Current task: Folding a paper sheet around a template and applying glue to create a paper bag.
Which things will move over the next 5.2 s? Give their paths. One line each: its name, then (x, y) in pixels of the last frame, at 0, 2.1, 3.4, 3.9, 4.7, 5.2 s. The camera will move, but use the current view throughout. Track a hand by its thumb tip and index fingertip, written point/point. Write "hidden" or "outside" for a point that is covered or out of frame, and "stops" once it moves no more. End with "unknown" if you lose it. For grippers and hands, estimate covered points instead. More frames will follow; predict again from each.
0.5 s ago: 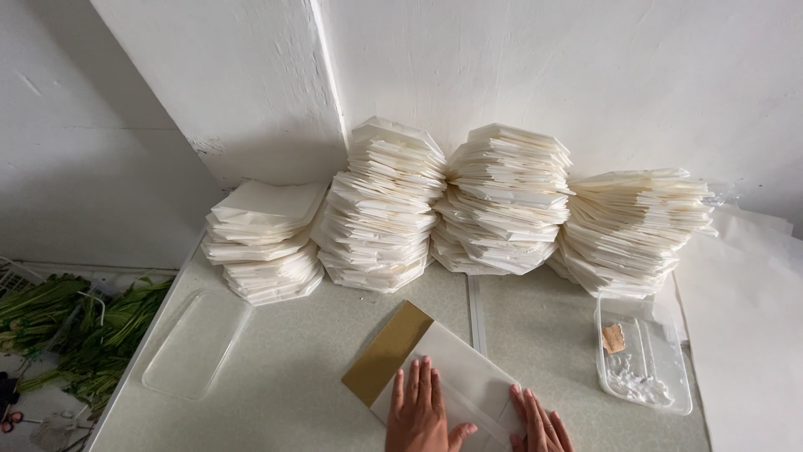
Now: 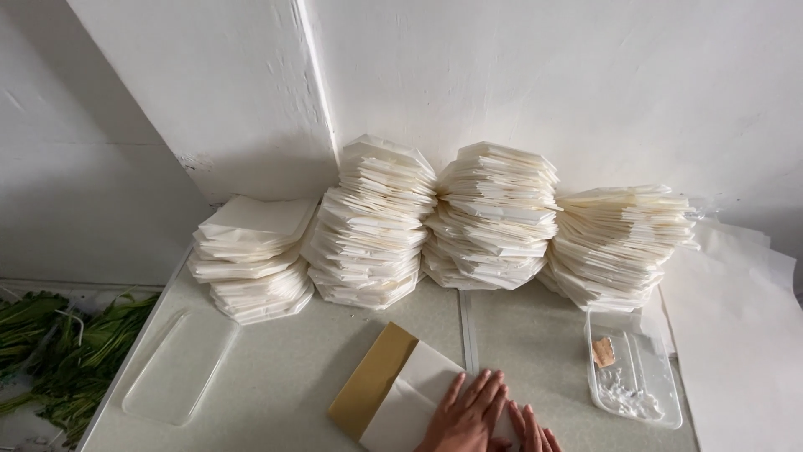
white paper bag wrapped around a brown template: (427, 402) (451, 407) (449, 409) stops
left hand: (515, 445)/(505, 385) (462, 375)/(457, 337) (440, 356)/(445, 333) (440, 357)/(444, 333) (439, 358)/(445, 342) (433, 347)/(437, 336)
right hand: (516, 438)/(521, 407) outside outside outside/(488, 428) (503, 422)/(537, 379) (537, 409)/(554, 382)

